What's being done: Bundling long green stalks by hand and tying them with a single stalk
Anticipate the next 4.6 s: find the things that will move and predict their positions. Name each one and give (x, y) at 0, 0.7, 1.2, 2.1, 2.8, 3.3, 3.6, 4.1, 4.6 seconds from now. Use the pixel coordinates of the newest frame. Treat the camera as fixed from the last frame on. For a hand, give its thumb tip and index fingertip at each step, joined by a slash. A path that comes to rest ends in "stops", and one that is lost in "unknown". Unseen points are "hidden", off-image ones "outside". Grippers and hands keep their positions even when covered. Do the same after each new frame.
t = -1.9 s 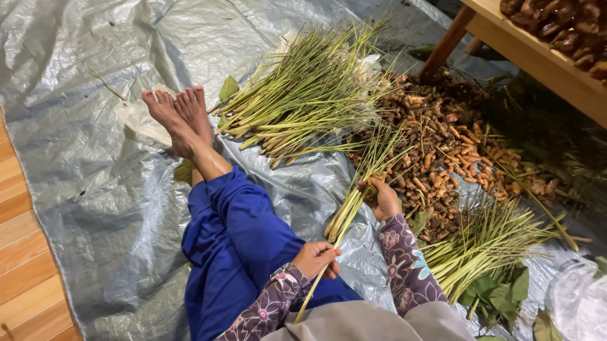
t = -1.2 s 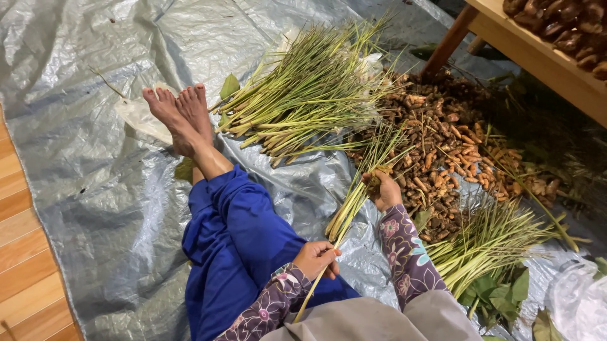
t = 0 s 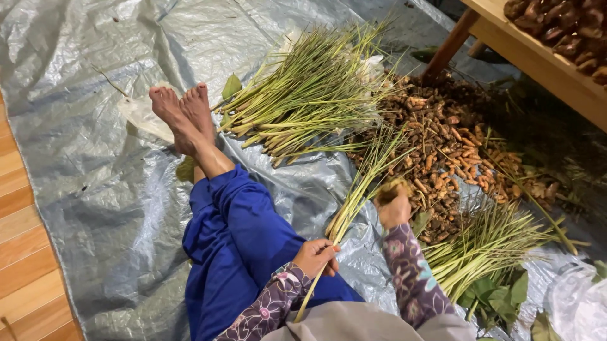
small yellow-brown wiping cloth: (391, 191) (343, 229) (352, 213) (362, 202) (368, 188) (373, 181) (376, 175) (383, 169) (388, 165)
right hand: (402, 186)/(396, 188) (342, 226)/(323, 234) (349, 212)/(337, 218) (362, 195)/(354, 197) (370, 182)/(363, 182) (375, 173)/(366, 175) (376, 167)/(369, 169) (381, 164)/(372, 166) (389, 158)/(382, 159)

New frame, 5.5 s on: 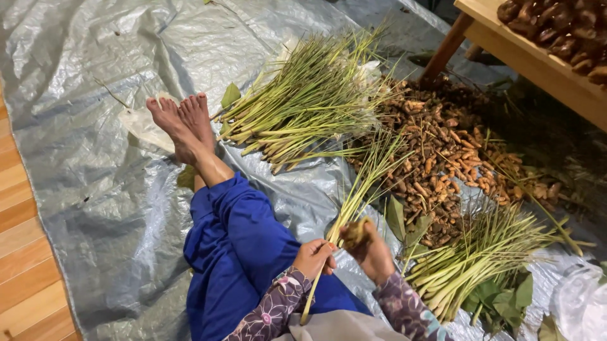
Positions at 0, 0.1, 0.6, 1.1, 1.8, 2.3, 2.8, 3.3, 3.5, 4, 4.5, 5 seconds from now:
long green lemongrass stalk: (336, 234) (335, 234) (348, 218) (367, 200) (361, 197) (361, 196) (366, 198) (362, 195) (361, 194) (366, 196) (365, 185) (352, 186)
small yellow-brown wiping cloth: (354, 233) (347, 240) (349, 222) (373, 200) (342, 235) (355, 215) (373, 202) (344, 239) (344, 237) (361, 216) (338, 236) (344, 232)
left hand: (331, 245)/(336, 252) (332, 244)/(336, 251) (333, 244)/(340, 253) (335, 255)/(341, 256) (335, 251)/(339, 254) (340, 257)/(342, 260) (339, 258)/(339, 264) (336, 251)/(337, 255) (336, 251)/(339, 254) (338, 257)/(340, 263) (325, 242)/(330, 254) (332, 248)/(335, 260)
right hand: (369, 223)/(359, 216) (352, 235)/(338, 239) (346, 224)/(340, 226) (376, 195)/(367, 194) (335, 236)/(325, 243) (351, 213)/(340, 219) (380, 196)/(363, 192) (337, 244)/(326, 241) (336, 241)/(327, 249) (355, 215)/(345, 220) (333, 242)/(319, 232) (335, 237)/(324, 242)

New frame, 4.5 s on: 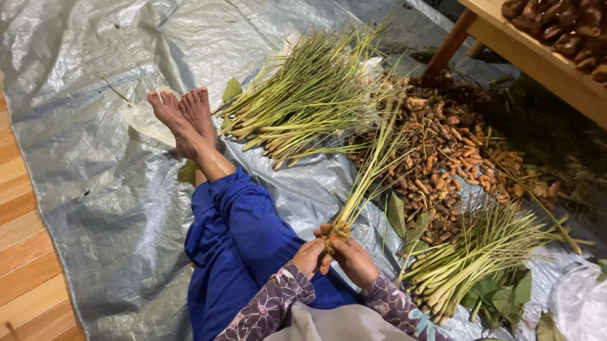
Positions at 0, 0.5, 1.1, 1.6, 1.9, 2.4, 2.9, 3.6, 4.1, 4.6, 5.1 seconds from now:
long green lemongrass stalk: (366, 182) (353, 182) (361, 193) (355, 188) (355, 190) (359, 198) (358, 203) (351, 218) (358, 219) (361, 220) (346, 213)
small yellow-brown wiping cloth: (339, 232) (345, 229) (362, 209) (342, 232) (348, 224) (356, 218) (356, 214) (353, 219) (367, 206) (372, 200) (369, 211)
left hand: (325, 238)/(331, 251) (333, 245)/(336, 256) (341, 257)/(336, 268) (333, 247)/(335, 257) (338, 250)/(334, 265) (342, 250)/(340, 263) (343, 258)/(342, 264) (344, 255)/(347, 260) (345, 260)/(343, 268) (345, 261)/(343, 268) (338, 250)/(340, 256)
right hand: (334, 238)/(320, 228) (336, 233)/(324, 238) (358, 208)/(348, 210) (337, 236)/(325, 234) (342, 225)/(335, 224) (350, 216)/(343, 216) (352, 214)/(344, 213) (347, 216)/(341, 218) (363, 203)/(357, 202) (371, 193)/(364, 194) (384, 205)/(366, 200)

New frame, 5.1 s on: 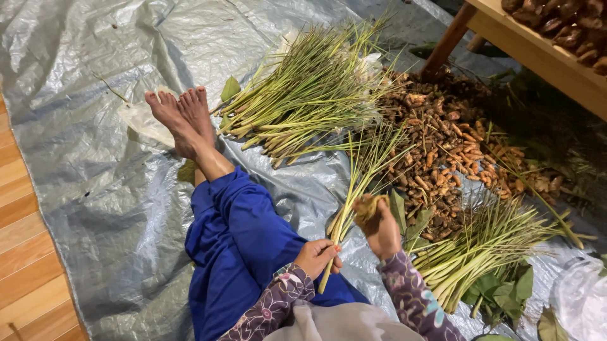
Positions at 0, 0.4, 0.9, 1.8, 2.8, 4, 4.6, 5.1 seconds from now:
long green lemongrass stalk: (345, 210) (349, 211) (369, 197) (360, 194) (363, 196) (361, 192) (359, 195) (363, 206)
small yellow-brown wiping cloth: (368, 208) (346, 231) (359, 223) (350, 220) (356, 213) (354, 213) (353, 216) (365, 206)
left hand: (337, 247)/(340, 253) (338, 248)/(342, 254) (325, 234)/(325, 223) (343, 241)/(344, 238) (341, 245)/(345, 235) (341, 251)/(343, 248) (341, 247)/(346, 242) (344, 258)/(343, 260)
right hand: (382, 201)/(365, 197) (338, 232)/(324, 239) (354, 222)/(342, 224) (346, 217)/(336, 219) (354, 211)/(346, 211) (348, 212)/(340, 213) (351, 215)/(339, 215) (363, 204)/(354, 205)

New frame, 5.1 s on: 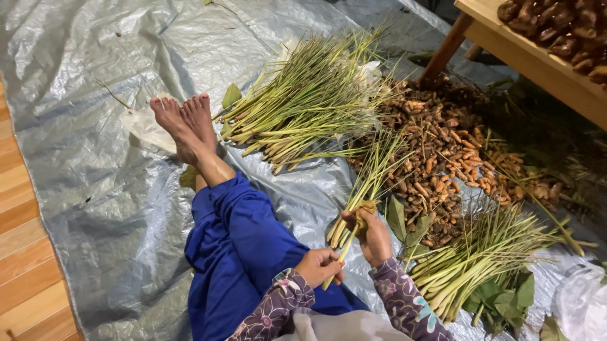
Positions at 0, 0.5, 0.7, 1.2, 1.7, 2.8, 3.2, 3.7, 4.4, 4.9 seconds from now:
long green lemongrass stalk: (362, 212) (349, 228) (349, 228) (350, 229) (351, 229) (375, 192) (353, 186) (361, 193) (369, 197) (355, 211)
small yellow-brown wiping cloth: (364, 212) (352, 222) (354, 219) (361, 208) (366, 202) (371, 208) (343, 234) (350, 226) (366, 212) (358, 218)
left hand: (343, 264)/(342, 267) (340, 257)/(345, 259) (342, 258)/(345, 260) (342, 259)/(341, 264) (342, 260)/(340, 265) (337, 254)/(341, 257) (332, 248)/(338, 243) (336, 253)/(340, 253) (340, 260)/(341, 264) (341, 259)/(343, 261)
right hand: (362, 210)/(353, 211) (349, 221)/(339, 222) (352, 217)/(341, 219) (360, 204)/(349, 205) (364, 197)/(355, 198) (370, 202)/(358, 206) (334, 237)/(325, 239) (345, 224)/(335, 227) (359, 209)/(355, 211) (351, 215)/(343, 217)

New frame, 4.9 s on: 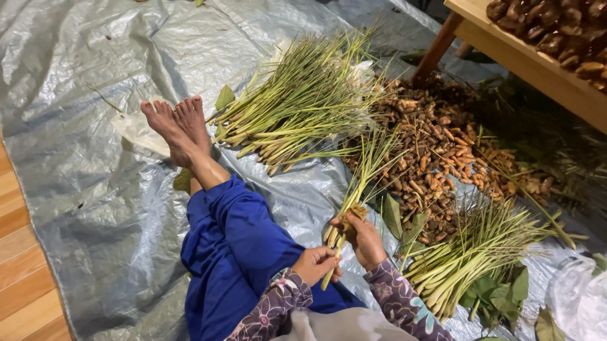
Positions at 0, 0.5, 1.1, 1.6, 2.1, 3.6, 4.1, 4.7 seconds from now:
long green lemongrass stalk: (352, 210) (349, 222) (348, 229) (349, 229) (345, 232) (361, 199) (360, 198) (359, 191)
small yellow-brown wiping cloth: (355, 218) (359, 212) (361, 207) (364, 197) (372, 190) (353, 230) (360, 204) (376, 234)
left hand: (339, 259)/(341, 261) (337, 257)/(342, 263) (342, 261)/(340, 268) (340, 262)/(338, 268) (333, 264)/(328, 271) (334, 245)/(337, 245) (316, 236)/(316, 229) (320, 240)/(320, 231)
right hand: (349, 214)/(341, 217) (356, 209)/(350, 208) (357, 203)/(349, 206) (360, 193)/(354, 194) (370, 183)/(365, 183) (349, 230)/(344, 228) (352, 206)/(355, 205) (364, 237)/(366, 236)

